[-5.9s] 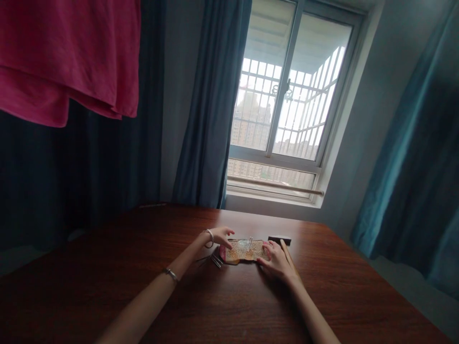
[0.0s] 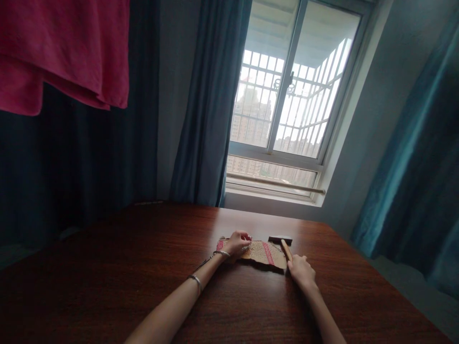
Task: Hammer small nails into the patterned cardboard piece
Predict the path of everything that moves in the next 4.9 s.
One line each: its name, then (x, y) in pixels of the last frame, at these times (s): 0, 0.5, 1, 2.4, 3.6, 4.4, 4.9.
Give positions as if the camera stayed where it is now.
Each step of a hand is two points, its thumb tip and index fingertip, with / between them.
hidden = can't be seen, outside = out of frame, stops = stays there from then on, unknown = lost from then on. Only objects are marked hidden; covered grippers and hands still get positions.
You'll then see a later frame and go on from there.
wooden-handled hammer: (292, 263) (288, 247) (277, 257) (273, 259) (273, 260) (289, 261) (290, 265)
right hand: (292, 260)/(293, 263) (284, 242)/(282, 247) (271, 246)/(271, 255) (270, 247)/(270, 259) (269, 248)/(268, 259) (286, 257)/(284, 255) (286, 261)/(285, 258)

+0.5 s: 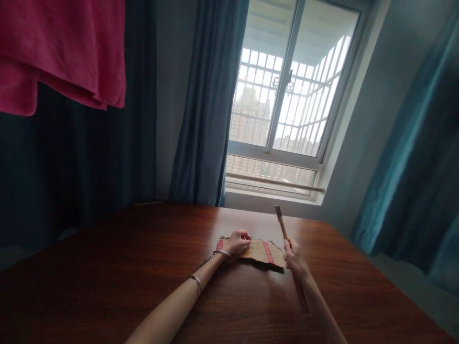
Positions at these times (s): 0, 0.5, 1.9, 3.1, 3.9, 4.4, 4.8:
wooden-handled hammer: (288, 246) (277, 256) (273, 258) (273, 259) (289, 259) (290, 263) (292, 266)
left hand: (250, 241)/(251, 241) (250, 242)/(250, 242) (250, 242)/(251, 242) (250, 243)/(251, 243) (248, 244)/(250, 243) (248, 244)/(250, 242) (251, 246)/(251, 231)
right hand: (284, 241)/(282, 246) (271, 245)/(271, 254) (270, 246)/(270, 258) (269, 247)/(268, 257) (286, 256)/(284, 254) (286, 259)/(285, 257) (288, 260)/(288, 259)

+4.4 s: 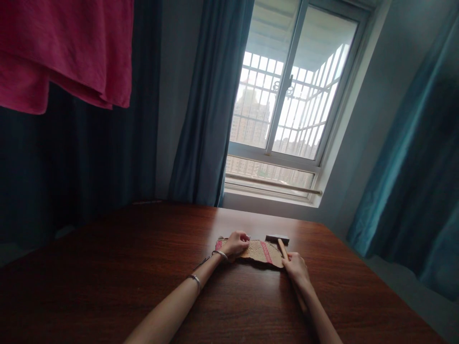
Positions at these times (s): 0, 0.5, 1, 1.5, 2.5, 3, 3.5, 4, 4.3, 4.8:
small steel nail: hidden hidden hidden hidden hidden (227, 243) (250, 258) (261, 246) (255, 241) (252, 241)
left hand: (247, 244)/(249, 242) (250, 246)/(250, 232) (232, 227)/(231, 227) (197, 264)/(198, 258) (197, 265)/(197, 262) (225, 246)/(225, 247) (250, 259)/(248, 260) (237, 247)/(239, 246) (232, 248)/(236, 247) (232, 248)/(236, 248)
right hand: (284, 259)/(283, 257) (286, 260)/(285, 259) (286, 261)/(287, 261) (284, 255)/(284, 244) (278, 254)/(273, 251) (270, 252)/(265, 249) (252, 258)/(248, 258) (261, 244)/(259, 245) (257, 236)/(256, 236) (255, 238)/(253, 238)

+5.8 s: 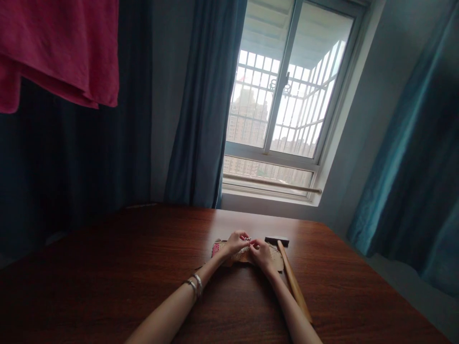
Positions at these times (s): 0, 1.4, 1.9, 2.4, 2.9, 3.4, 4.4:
wooden-handled hammer: (288, 268) (285, 252) (275, 257) (273, 257) (274, 258) (273, 258) (287, 261)
right hand: (251, 244)/(249, 245) (282, 251)/(281, 256) (272, 252)/(272, 259) (270, 252)/(271, 260) (270, 252)/(271, 260) (270, 252)/(271, 259) (282, 256)/(281, 253)

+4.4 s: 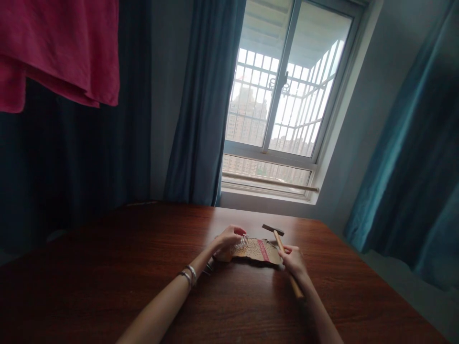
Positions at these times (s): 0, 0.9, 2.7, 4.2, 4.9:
small steel nail: hidden (207, 261) hidden (251, 253) (251, 238)
right hand: (279, 251)/(278, 248) (282, 257)/(280, 255) (278, 251)/(275, 238) (255, 250)/(252, 250) (252, 236)/(251, 235)

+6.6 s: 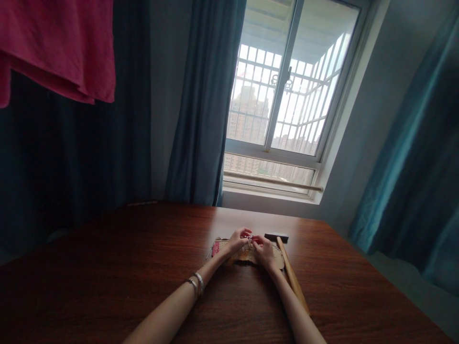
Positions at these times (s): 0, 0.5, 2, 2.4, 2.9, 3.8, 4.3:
wooden-handled hammer: (288, 263) (288, 263) (287, 261) (288, 258) (290, 251) (279, 253) (276, 255)
right hand: (254, 241)/(250, 239) (254, 242)/(250, 239) (284, 259)/(286, 259) (285, 252)/(285, 257) (283, 246)/(281, 243) (273, 250)/(274, 253) (272, 252)/(271, 252)

